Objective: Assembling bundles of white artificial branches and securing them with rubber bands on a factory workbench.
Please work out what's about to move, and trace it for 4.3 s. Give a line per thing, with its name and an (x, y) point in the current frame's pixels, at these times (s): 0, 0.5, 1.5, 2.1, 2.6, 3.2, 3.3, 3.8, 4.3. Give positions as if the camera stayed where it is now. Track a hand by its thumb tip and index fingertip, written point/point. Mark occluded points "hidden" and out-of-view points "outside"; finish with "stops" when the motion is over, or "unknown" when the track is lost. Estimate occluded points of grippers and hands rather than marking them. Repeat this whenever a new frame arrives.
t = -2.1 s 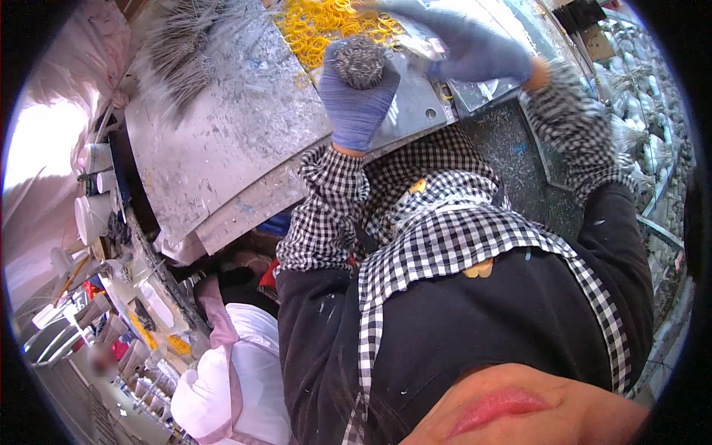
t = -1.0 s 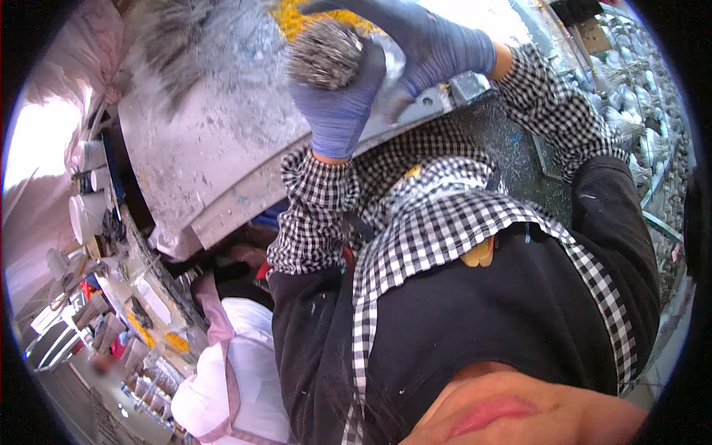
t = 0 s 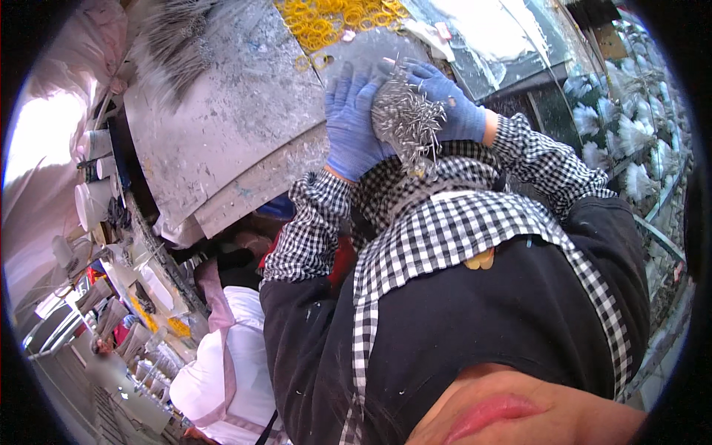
bundle of white artificial branches: (406, 115) (401, 128) (401, 132) (466, 115) (400, 127) (393, 153) (380, 149) (386, 151) (357, 49)
left hand: (409, 129)/(383, 77) (417, 176)/(410, 156) (381, 172)/(396, 163) (357, 170)/(358, 171) (420, 167)/(427, 155) (406, 131)/(384, 93) (394, 121)/(373, 92) (382, 119)/(380, 98) (402, 63)/(375, 31)
right hand: (407, 127)/(383, 73) (429, 188)/(409, 147) (433, 172)/(428, 141) (461, 140)/(450, 128) (417, 190)/(412, 135) (435, 198)/(404, 135) (433, 180)/(407, 107) (414, 94)/(385, 73) unknown

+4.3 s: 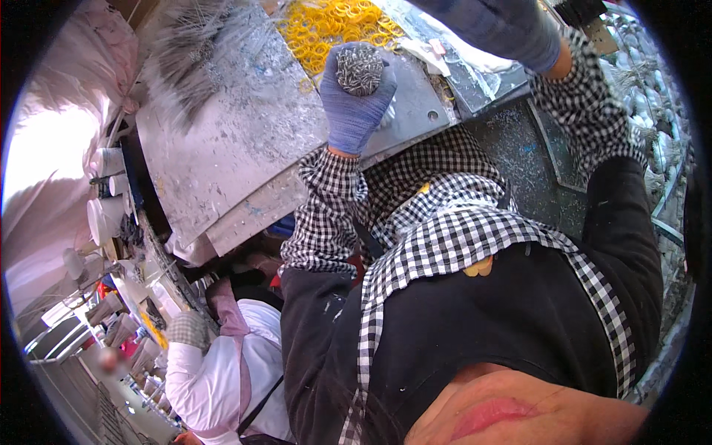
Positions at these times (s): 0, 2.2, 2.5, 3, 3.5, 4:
bundle of white artificial branches: (359, 69) (416, 137) (428, 122) (425, 124) (424, 161) (460, 130)
left hand: (402, 81)/(375, 51) (441, 176)/(426, 160) (448, 173)/(448, 158) (468, 168)/(443, 139) (433, 178)/(414, 134) (476, 121)/(472, 95)
right hand: outside (432, 198)/(420, 160) (448, 187)/(440, 168) (452, 151)/(438, 151) (457, 205)/(439, 167) (469, 160)/(454, 138)

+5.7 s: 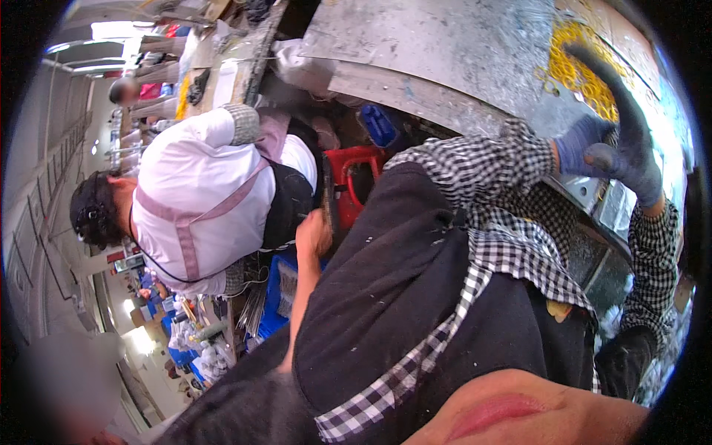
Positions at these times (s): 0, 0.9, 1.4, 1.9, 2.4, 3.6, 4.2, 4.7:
bundle of white artificial branches: (601, 159) (616, 173) (619, 151) (610, 153) (616, 133) (642, 200) (637, 206) (637, 209)
left hand: (541, 162)/(544, 146) (635, 216)/(650, 185) (637, 184)/(634, 164) (636, 181)/(641, 154) (646, 166)/(654, 145) (684, 226)/(685, 220) (679, 229)/(679, 225) (679, 235)/(679, 233)
right hand: (589, 164)/(594, 58) (577, 186)/(591, 153) (583, 160)/(597, 145) (572, 147)/(599, 124) (589, 132)/(602, 108) (637, 178)/(651, 165) (648, 182)/(661, 179) (647, 187)/(661, 184)

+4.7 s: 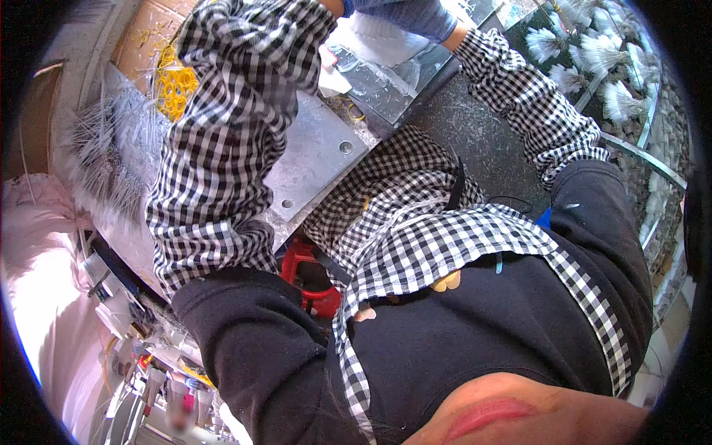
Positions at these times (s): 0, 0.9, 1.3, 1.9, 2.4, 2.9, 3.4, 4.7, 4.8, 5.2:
bundle of white artificial branches: (382, 39) (381, 41) (400, 34) (233, 169) (229, 180) (167, 232) (162, 171) (182, 197) (220, 171) (227, 232)
right hand: (357, 4)/outside (360, 5)/outside (380, 5)/outside (238, 83)/(224, 76) (205, 93)/(202, 90) (202, 99)/(201, 93) (165, 127)/(174, 111) (132, 198)/(116, 166) (161, 170)/(155, 139) (153, 222)/(124, 209)

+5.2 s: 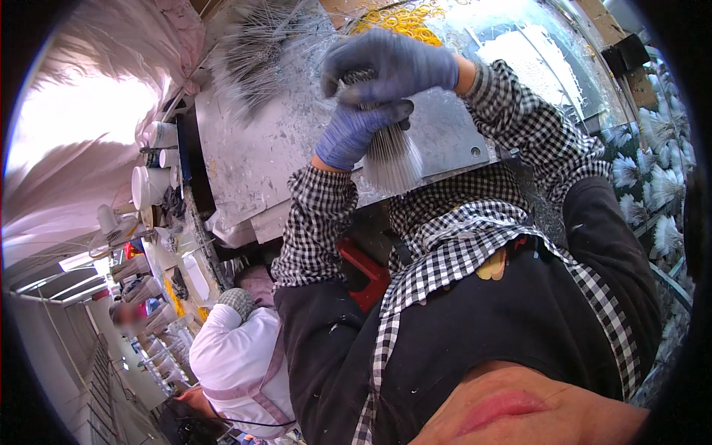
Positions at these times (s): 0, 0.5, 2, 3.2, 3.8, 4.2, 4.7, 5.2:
bundle of white artificial branches: (384, 139) (418, 119) (410, 132) (464, 83) (484, 83) (519, 98) stops
left hand: (406, 110)/(400, 93) (395, 98)/(427, 88) (369, 127)/(395, 106) (445, 55)/(449, 51) (494, 44)/(492, 36) (529, 64)/(535, 44) (533, 70)/(532, 48) (532, 63)/(539, 40)
right hand: (352, 90)/(325, 71) (413, 32)/(410, 29) (469, 125)/(461, 118) (495, 100)/(498, 89) (505, 88)/(505, 74) (515, 72)/(520, 63) (511, 81)/(513, 76) (514, 78)/(515, 75)

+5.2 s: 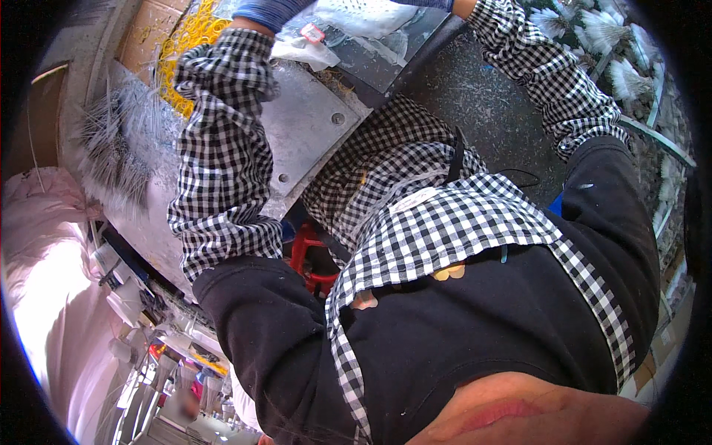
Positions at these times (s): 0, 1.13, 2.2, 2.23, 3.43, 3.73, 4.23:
bundle of white artificial branches: (365, 17) (291, 6) (366, 24) (364, 24) (358, 15) (361, 22) outside
right hand: outside outside outside outside outside (353, 0)/outside (358, 6)/outside

